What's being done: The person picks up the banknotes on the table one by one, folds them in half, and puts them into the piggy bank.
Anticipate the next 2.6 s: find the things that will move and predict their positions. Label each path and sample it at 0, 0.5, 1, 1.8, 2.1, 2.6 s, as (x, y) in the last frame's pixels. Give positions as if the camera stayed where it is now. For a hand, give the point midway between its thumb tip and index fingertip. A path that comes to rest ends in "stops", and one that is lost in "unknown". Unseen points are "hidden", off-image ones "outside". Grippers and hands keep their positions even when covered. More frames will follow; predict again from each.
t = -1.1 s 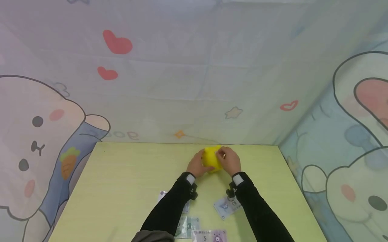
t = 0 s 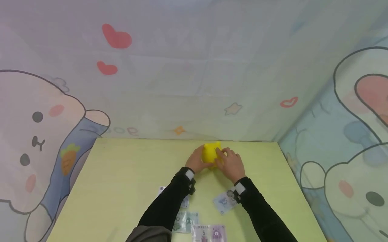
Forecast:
left hand: (212, 151) (194, 152) (168, 175) (167, 183) (166, 184) (167, 180)
right hand: (219, 152) (216, 156) (211, 171) (205, 186) stops

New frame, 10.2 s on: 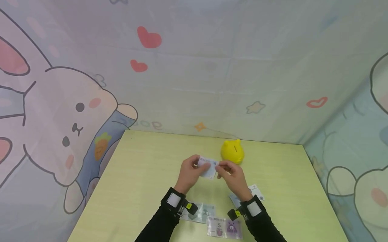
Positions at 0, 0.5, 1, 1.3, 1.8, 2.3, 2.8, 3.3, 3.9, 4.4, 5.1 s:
left hand: (213, 159) (213, 159) (212, 159) (210, 157) (209, 157) (207, 157) (208, 162) (207, 163) (208, 166) (207, 167) (206, 164)

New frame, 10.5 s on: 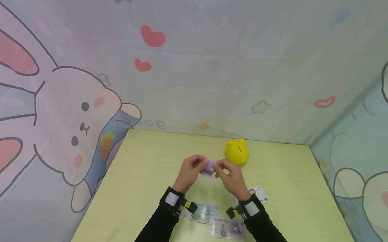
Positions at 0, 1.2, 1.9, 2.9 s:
left hand: (213, 158) (213, 167) (210, 168) (215, 164)

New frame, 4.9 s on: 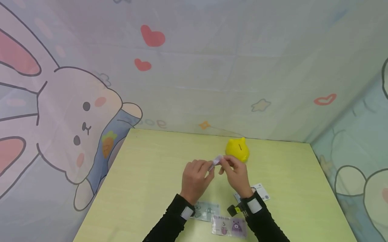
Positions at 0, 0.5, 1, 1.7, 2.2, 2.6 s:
pale purple-blue 10 banknote: (216, 162) (215, 161) (216, 162) (218, 164) (224, 164) (233, 163)
left hand: (216, 162) (215, 160) (216, 160) (215, 163) (221, 163) (230, 161)
right hand: (223, 157) (222, 157) (221, 158) (224, 158) (228, 162) (235, 161)

